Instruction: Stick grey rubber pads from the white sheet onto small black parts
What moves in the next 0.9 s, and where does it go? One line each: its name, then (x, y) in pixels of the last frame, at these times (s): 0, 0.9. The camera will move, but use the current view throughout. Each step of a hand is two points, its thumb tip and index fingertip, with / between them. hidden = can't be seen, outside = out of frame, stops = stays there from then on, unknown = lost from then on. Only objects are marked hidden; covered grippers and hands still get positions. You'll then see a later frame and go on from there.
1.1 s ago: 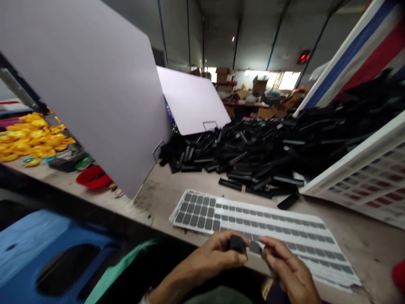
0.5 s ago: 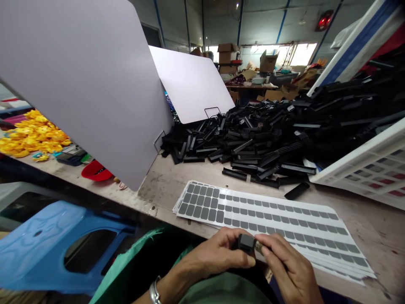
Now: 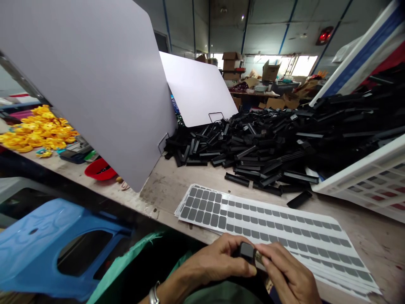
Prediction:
black plastic part: (245, 252) (208, 236)
left hand: (258, 276)/(257, 264) (246, 248)/(245, 263)

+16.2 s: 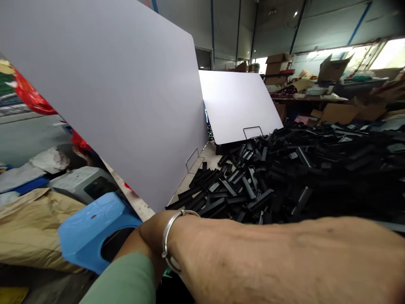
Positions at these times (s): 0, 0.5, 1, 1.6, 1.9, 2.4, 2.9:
small metal blade: hidden hidden outside (268, 289) (265, 287) (272, 283) hidden

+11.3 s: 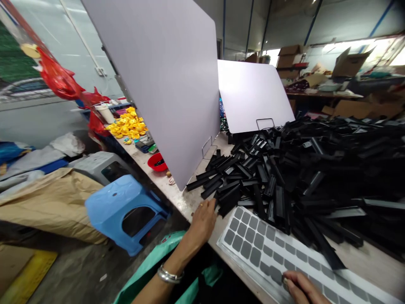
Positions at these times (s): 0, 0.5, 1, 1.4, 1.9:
black plastic part: (227, 199) (263, 267) (274, 274) (280, 280) (280, 282)
grey rubber pad: hidden (261, 280) (285, 279) (279, 279) (277, 280)
left hand: (214, 213)/(215, 200) (249, 298)/(259, 259) outside/(287, 292) outside/(292, 299) outside/(292, 299)

